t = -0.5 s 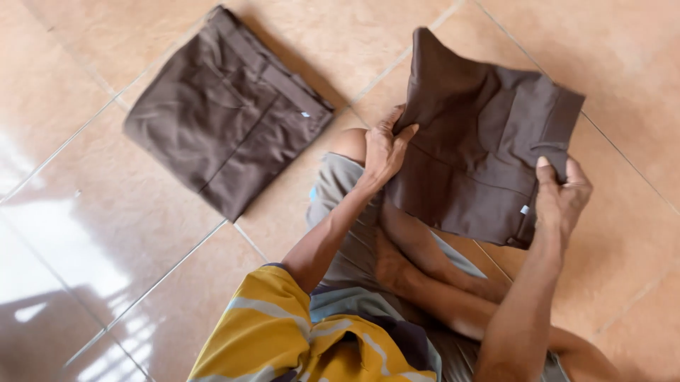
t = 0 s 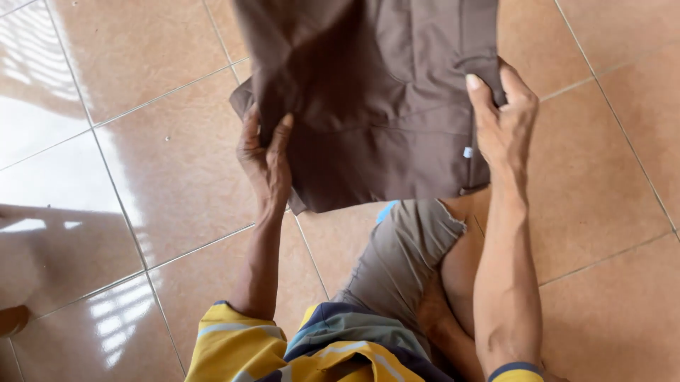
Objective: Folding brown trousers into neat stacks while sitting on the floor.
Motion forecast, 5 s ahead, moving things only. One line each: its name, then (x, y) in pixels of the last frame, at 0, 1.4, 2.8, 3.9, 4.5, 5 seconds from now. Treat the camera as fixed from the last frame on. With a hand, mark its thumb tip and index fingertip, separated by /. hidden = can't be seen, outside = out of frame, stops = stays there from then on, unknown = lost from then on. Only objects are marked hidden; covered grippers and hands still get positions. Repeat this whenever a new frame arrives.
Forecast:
folded brown trousers: (377, 95) (336, 135) stops
crumpled brown trousers: hidden outside outside outside (587, 350) (656, 327)
left hand: (291, 121)/(275, 98) (484, 183)/(486, 158) outside outside (529, 315)/(504, 276) (563, 258)/(563, 254)
right hand: (474, 84)/(478, 68) (560, 263)/(619, 279) outside outside (547, 366)/outside (631, 355)/(652, 374)

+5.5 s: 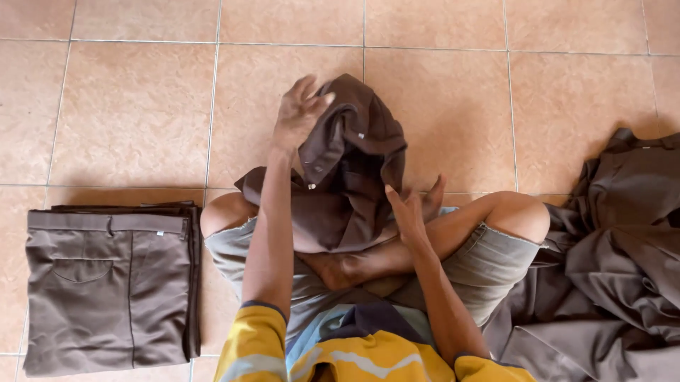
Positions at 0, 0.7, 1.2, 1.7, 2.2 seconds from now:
crumpled brown trousers: (345, 159) (356, 152) (358, 153) (366, 157) (361, 160)
left hand: (332, 104)/(314, 80) (339, 158)/(336, 154) (354, 187)/(346, 170) (335, 179)/(330, 137) (379, 171)/(385, 151)
right hand: (392, 185)/(397, 184) (371, 167)/(364, 167) (399, 147)/(408, 136) (379, 167)/(386, 163) (387, 174)/(381, 170)

